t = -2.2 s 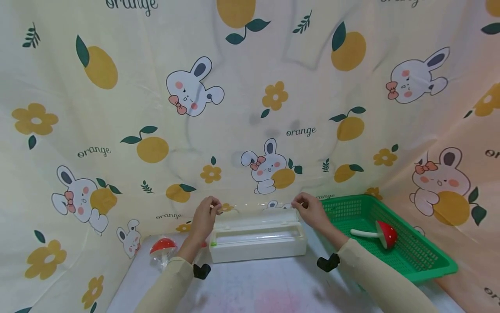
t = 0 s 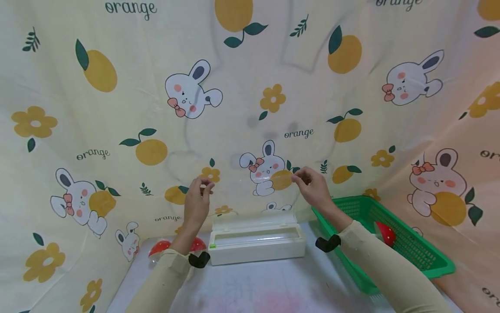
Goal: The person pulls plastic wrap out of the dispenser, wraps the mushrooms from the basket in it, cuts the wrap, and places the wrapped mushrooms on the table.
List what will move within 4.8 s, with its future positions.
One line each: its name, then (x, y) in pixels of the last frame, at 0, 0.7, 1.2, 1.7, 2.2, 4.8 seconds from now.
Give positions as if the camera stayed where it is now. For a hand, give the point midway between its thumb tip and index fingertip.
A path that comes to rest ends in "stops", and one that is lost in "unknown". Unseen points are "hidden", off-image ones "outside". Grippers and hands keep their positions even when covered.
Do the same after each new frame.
sheet of clear plastic wrap: (254, 204) (255, 210) (256, 222) (257, 240) (260, 266) (266, 289)
left hand: (218, 183) (216, 192) (216, 210) (217, 238) (221, 266) outside
right hand: (297, 177) (301, 184) (307, 202) (310, 228) (310, 256) (328, 269)

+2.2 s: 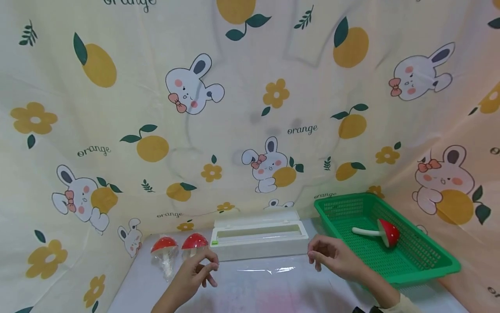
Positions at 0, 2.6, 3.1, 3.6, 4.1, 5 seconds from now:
sheet of clear plastic wrap: (263, 264) (268, 286) stops
left hand: (223, 264) outside outside outside outside outside
right hand: (313, 254) (331, 267) (359, 229) (374, 224) (386, 227) (386, 225)

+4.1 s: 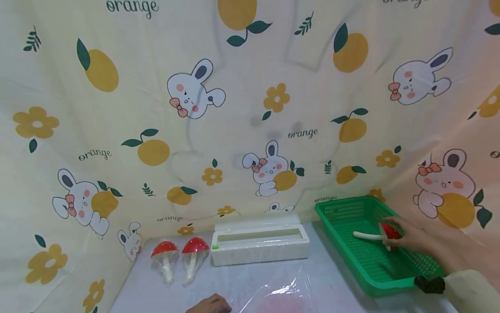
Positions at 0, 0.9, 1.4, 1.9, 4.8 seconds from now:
red-capped toy mushroom: (385, 236) (384, 236) (385, 236) (380, 236) (277, 278)
right hand: (387, 230) (387, 229) (390, 231) (384, 229) (282, 272)

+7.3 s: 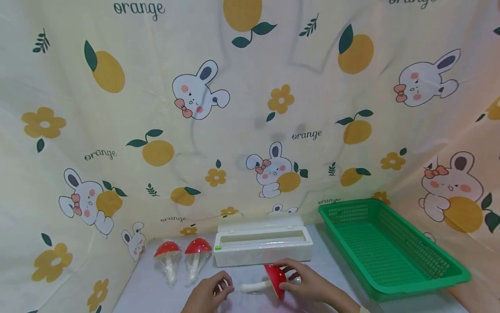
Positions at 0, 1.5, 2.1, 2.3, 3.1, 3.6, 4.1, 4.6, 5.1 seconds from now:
red-capped toy mushroom: (271, 283) (278, 274) (274, 272) (272, 273) (270, 274) (270, 273) (270, 272) (269, 269) (269, 262)
sheet of clear plastic wrap: (260, 290) (266, 275) (261, 275) (259, 275) (262, 275) (263, 274) (262, 273) (261, 270) (261, 263)
left hand: (238, 287) (239, 270) (236, 269) (235, 266) (256, 275) (258, 281) (257, 277) (254, 273) (252, 268)
right hand: (279, 275) (309, 273) (289, 261) (285, 263) (283, 264) (281, 261) (284, 260) (283, 255) (279, 260)

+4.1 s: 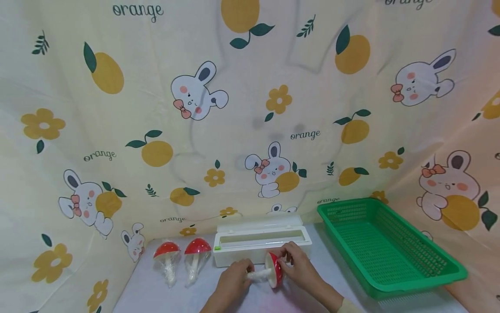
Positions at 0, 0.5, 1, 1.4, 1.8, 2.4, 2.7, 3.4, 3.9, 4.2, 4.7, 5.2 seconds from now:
red-capped toy mushroom: (270, 271) (268, 268) (269, 262) (268, 257) (268, 251) (268, 245) (268, 241) (267, 222) (267, 215) stops
sheet of clear plastic wrap: (262, 272) (261, 269) (260, 263) (259, 258) (258, 253) (259, 246) (259, 242) (257, 226) (257, 221) (257, 217) stops
left hand: (256, 277) (254, 272) (252, 267) (252, 259) (254, 256) (252, 246) (252, 243) (249, 226) (249, 220) (249, 217) stops
right hand: (283, 259) (282, 255) (278, 259) (279, 257) (278, 248) (279, 245) (277, 240) (274, 221) (275, 214) (275, 211) (275, 207) (274, 211)

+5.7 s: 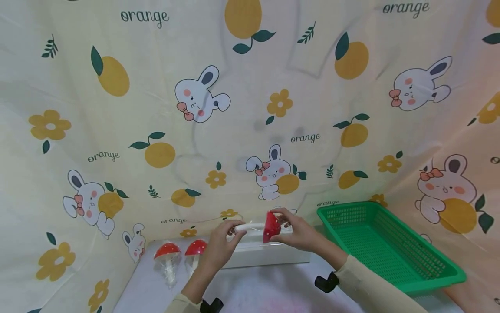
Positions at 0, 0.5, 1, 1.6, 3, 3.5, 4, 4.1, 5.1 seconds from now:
red-capped toy mushroom: (266, 228) (265, 238) (265, 242) (266, 242) (263, 235) (263, 227) (263, 222) (263, 221) (263, 214)
sheet of clear plastic wrap: (256, 231) (256, 239) (255, 242) (256, 242) (253, 235) (253, 228) (253, 224) (253, 223) (252, 216)
left hand: (250, 227) (250, 235) (250, 238) (252, 240) (246, 233) (246, 225) (246, 219) (246, 218) (245, 211)
right hand: (275, 225) (275, 236) (274, 238) (274, 235) (271, 236) (272, 228) (271, 223) (271, 222) (271, 215)

